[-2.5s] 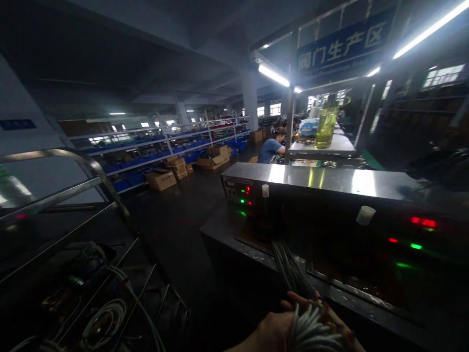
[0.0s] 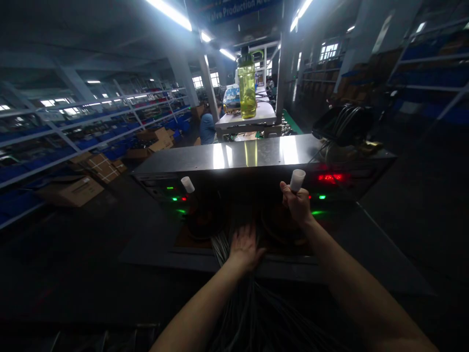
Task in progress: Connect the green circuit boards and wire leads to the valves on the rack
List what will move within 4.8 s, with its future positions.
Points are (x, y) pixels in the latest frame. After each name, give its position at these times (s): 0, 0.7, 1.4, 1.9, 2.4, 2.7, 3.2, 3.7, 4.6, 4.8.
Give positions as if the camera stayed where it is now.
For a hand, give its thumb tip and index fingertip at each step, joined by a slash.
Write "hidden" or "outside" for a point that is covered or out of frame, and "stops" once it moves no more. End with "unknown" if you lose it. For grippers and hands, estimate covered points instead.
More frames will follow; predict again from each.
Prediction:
bundle of grey wire leads: (245, 274) (259, 270) hidden hidden hidden hidden hidden hidden hidden hidden
white-tipped lever with round clamp plate: (295, 193) (275, 188) hidden hidden hidden hidden hidden hidden hidden hidden
left hand: (260, 247)/(252, 227) (263, 270)/(271, 251) unknown
right hand: (281, 182)/(290, 198) (265, 200)/(273, 195) unknown

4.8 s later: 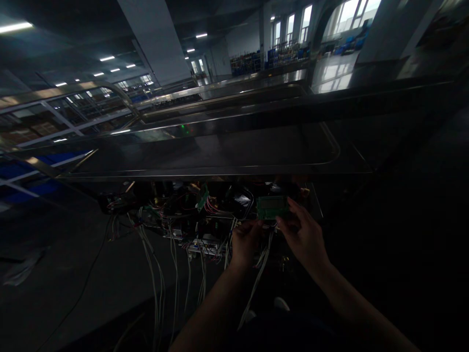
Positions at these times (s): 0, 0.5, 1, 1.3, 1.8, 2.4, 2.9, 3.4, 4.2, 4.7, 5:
green circuit board with display: (202, 198) (202, 198) (202, 198) (202, 198) (202, 198) (202, 198) (221, 199) stops
left hand: (263, 219)/(264, 227) (264, 219)/(264, 227) (264, 219)/(265, 226) (262, 219)/(264, 226) (247, 221)/(253, 230) (191, 210)/(199, 213) (205, 218)/(211, 217) stops
right hand: (279, 216)/(283, 198) (280, 216)/(284, 198) (280, 216)/(284, 198) (279, 216)/(283, 198) (277, 213)/(285, 196) (214, 206)/(218, 185) (217, 207)/(225, 195) stops

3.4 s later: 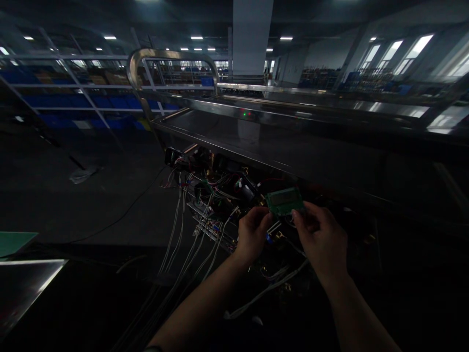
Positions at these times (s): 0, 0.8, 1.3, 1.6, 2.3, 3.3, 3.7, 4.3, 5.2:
green circuit board with display: (285, 202) (285, 202) (285, 201) (285, 201) (285, 202) (285, 202) (285, 202) (240, 210) (223, 190)
left hand: (272, 213)/(272, 213) (272, 213)/(272, 213) (272, 213)/(273, 213) (272, 213)/(272, 213) (272, 213)/(272, 213) (272, 213)/(272, 213) (271, 212)/(272, 212) (243, 228)/(246, 225) (205, 199)/(219, 202)
right hand: (294, 210)/(299, 203) (294, 211)/(299, 204) (295, 211)/(300, 204) (293, 211)/(300, 204) (294, 211)/(300, 203) (294, 211)/(300, 203) (291, 213)/(298, 203) (239, 206)/(241, 200) (214, 196)/(232, 187)

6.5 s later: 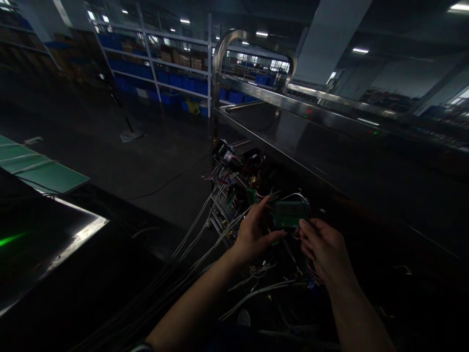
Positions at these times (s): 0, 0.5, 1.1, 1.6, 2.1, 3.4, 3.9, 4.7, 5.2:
right hand: (297, 218)/(301, 227) (297, 222)/(301, 231) (297, 223)/(301, 231) (297, 222)/(301, 231) (296, 225)/(297, 222) (294, 224)/(300, 217) stops

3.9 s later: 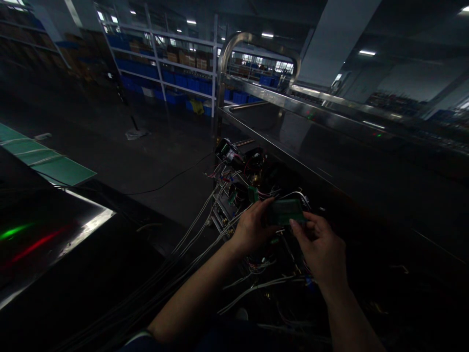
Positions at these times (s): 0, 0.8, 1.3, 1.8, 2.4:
green circuit board with display: (287, 211) (286, 212) (285, 212) (265, 216) (269, 212)
left hand: (280, 228)/(275, 200) (279, 228)/(275, 200) (278, 229)/(274, 200) (262, 236)/(255, 210) (263, 229)/(258, 204)
right hand: (292, 219)/(299, 214) (292, 221)/(299, 214) (292, 220)/(298, 214) (281, 196)/(281, 195) (296, 217)/(296, 215)

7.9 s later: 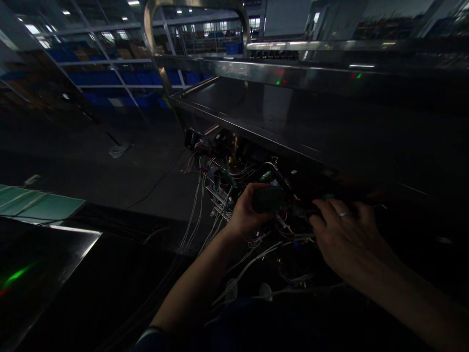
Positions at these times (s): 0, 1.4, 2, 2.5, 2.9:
green circuit board with display: (269, 199) (258, 193) (258, 193) (256, 192) (255, 188)
green-handled pliers: (309, 207) (293, 204) (293, 207) (292, 209) (283, 207)
left hand: (278, 216)/(268, 188) (267, 210)/(256, 182) (266, 211)/(255, 183) (263, 208)/(253, 183) (263, 202)/(251, 180)
right hand: (321, 224)/(313, 222) (302, 213)/(300, 212) (306, 216)/(304, 226) (288, 212)/(290, 223) (275, 208)/(276, 220)

